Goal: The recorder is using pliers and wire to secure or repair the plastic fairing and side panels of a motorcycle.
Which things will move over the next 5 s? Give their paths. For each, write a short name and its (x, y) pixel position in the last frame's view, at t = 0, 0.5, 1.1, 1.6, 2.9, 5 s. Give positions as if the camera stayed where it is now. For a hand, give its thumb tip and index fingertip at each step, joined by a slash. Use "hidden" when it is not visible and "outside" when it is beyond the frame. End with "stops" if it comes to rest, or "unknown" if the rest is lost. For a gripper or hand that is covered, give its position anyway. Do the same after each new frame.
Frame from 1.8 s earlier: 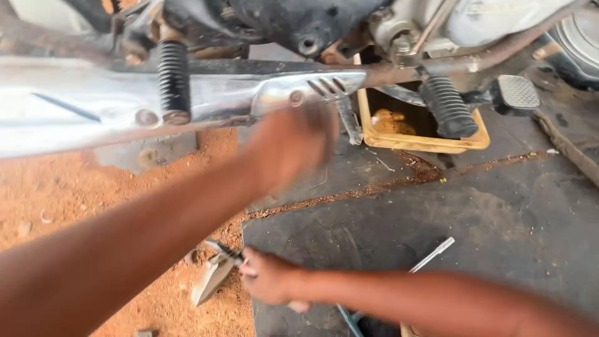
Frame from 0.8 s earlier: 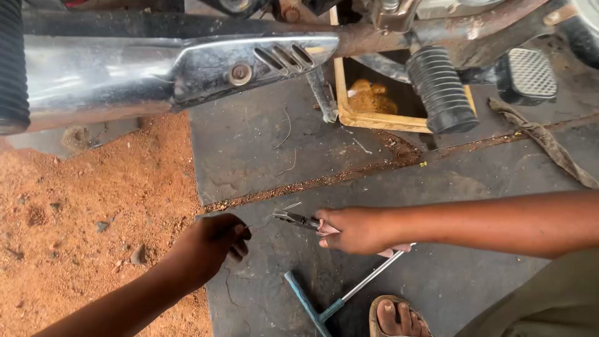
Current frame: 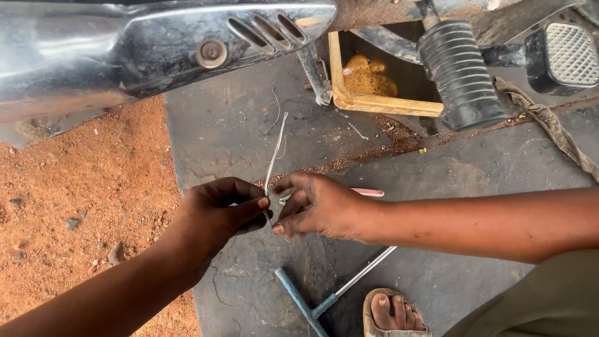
thin metal wire: (270, 178) (262, 193) (266, 206) (264, 211) (266, 302) (184, 125)
left hand: (264, 206)/(264, 206) (263, 213)/(262, 221) (272, 226)/(269, 229) (270, 247)/(264, 250) (279, 297)/(288, 282) (184, 159)/(192, 218)
right hand: (277, 233)/(272, 202) (270, 239)/(265, 179) (282, 247)/(276, 205) (291, 261)/(283, 218) (303, 285)/(304, 273) unknown

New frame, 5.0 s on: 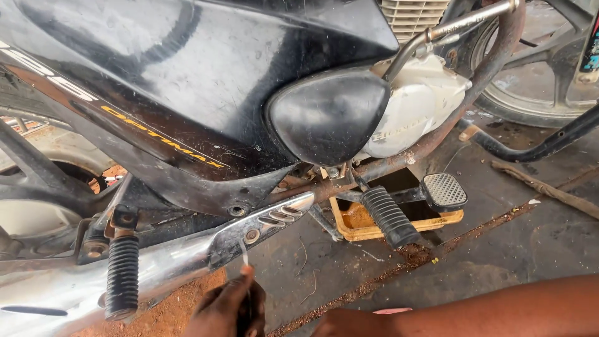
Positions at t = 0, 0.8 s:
thin metal wire: (245, 257) (222, 256)
left hand: (248, 275)/(257, 307) (222, 244)/(232, 286)

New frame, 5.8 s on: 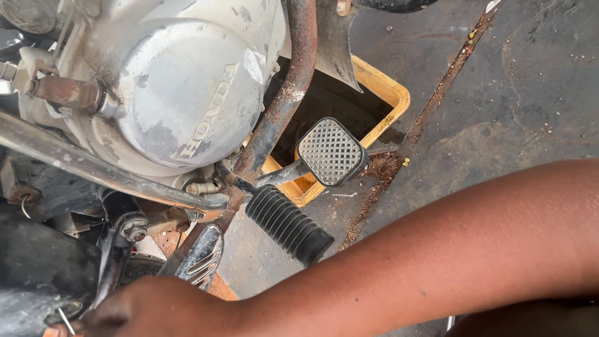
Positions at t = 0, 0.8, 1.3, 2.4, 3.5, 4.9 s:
pink-handled pliers: hidden (363, 290) (363, 290) (363, 290) (363, 290) outside
thin metal wire: (66, 321) (103, 329) outside outside hidden outside
left hand: outside/(19, 293) (70, 294)/(94, 290) outside/(5, 311) outside outside outside
right hand: outside/(88, 334) (66, 232)/(43, 192) (13, 210)/outside (54, 230)/(36, 216) (40, 294)/(26, 260) outside/(301, 335)

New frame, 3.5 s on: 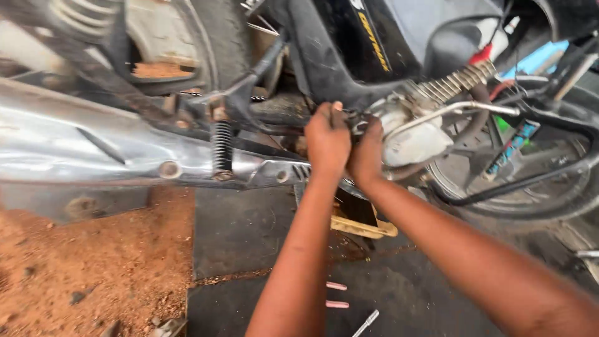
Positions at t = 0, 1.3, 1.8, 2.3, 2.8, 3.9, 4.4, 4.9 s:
pink-handled pliers: (331, 295) (341, 224) (409, 165) (385, 152) (345, 205) (381, 157) (383, 163) (387, 149)
left hand: (338, 102)/(342, 113) (345, 113)/(351, 126) (348, 111)/(354, 126) (346, 112)/(351, 127) (346, 114)/(349, 128) (342, 118)/(347, 133) (340, 121)/(342, 135) (365, 129)/(356, 142)
right hand: (351, 132)/(361, 124) (375, 227)/(363, 252) (408, 152)/(397, 158) (389, 133)/(380, 138) (354, 191)/(342, 205) (386, 140)/(373, 146) (381, 158)/(373, 160) (382, 138)/(378, 146)

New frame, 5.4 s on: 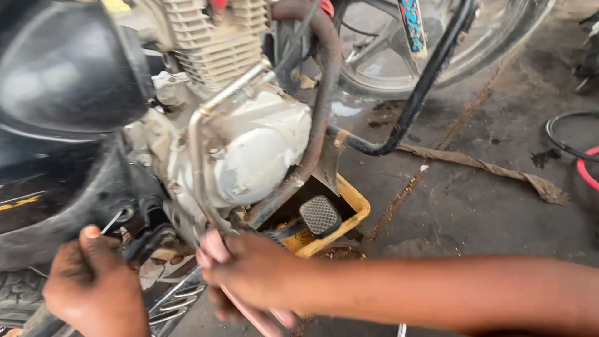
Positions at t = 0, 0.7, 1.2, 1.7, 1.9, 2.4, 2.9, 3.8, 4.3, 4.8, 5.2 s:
pink-handled pliers: (220, 262) (196, 250) (183, 247) (187, 247) (194, 240) (204, 255) (220, 268) (227, 253) (239, 275) (235, 303) (223, 313)
thin metal wire: (109, 224) (121, 224) (117, 232) (118, 239) (123, 252) (97, 239) (111, 242) (131, 269) (115, 235) (162, 298) (152, 265)
black motorcycle side panel: (56, 131) (19, 133) outside outside outside outside outside outside outside outside outside
left hand: (95, 229)/(114, 244) (107, 230)/(120, 247) (103, 236)/(115, 253) (96, 251)/(119, 263) (109, 260)/(132, 261) (72, 246)/(95, 254) (100, 251)/(112, 261) (140, 280)/(159, 285) (111, 233)/(126, 240) (128, 208)/(146, 225) (131, 220)/(145, 230)
right hand: (211, 275)/(214, 281) (180, 240)/(187, 246) (166, 230)/(171, 239) (167, 238)/(173, 245) (173, 237)/(177, 244) (185, 265)/(189, 263) (206, 280)/(206, 278) (215, 264)/(213, 264) (231, 290)/(226, 287) (246, 331)/(236, 320) outside/(214, 330)

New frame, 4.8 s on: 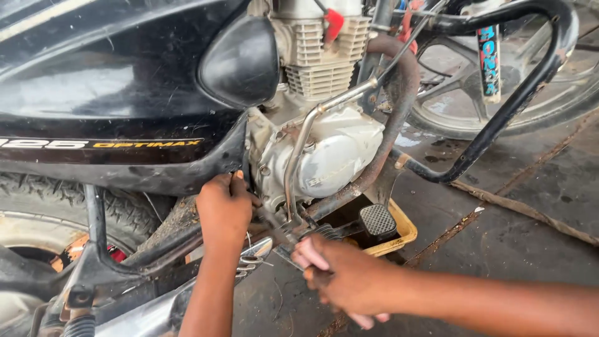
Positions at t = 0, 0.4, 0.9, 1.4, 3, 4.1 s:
pink-handled pliers: (307, 256) (297, 262) (332, 260) (319, 268) hidden hidden
thin metal wire: (249, 245) (240, 223) (245, 239) (245, 240) (227, 262) hidden
black motorcycle side panel: (122, 89) (104, 104) (121, 105) (123, 123) stops
left hand: (240, 174)/(246, 190) (234, 186)/(239, 196) (237, 200)/(247, 202) (233, 207)/(228, 202) (230, 212)/(221, 215) (255, 199)/(257, 200)
right hand: (313, 277)/(306, 269) (297, 280)/(289, 273) (332, 276)/(326, 270) (324, 290)/(313, 276) (252, 300)/(254, 279) (224, 197)/(233, 197)

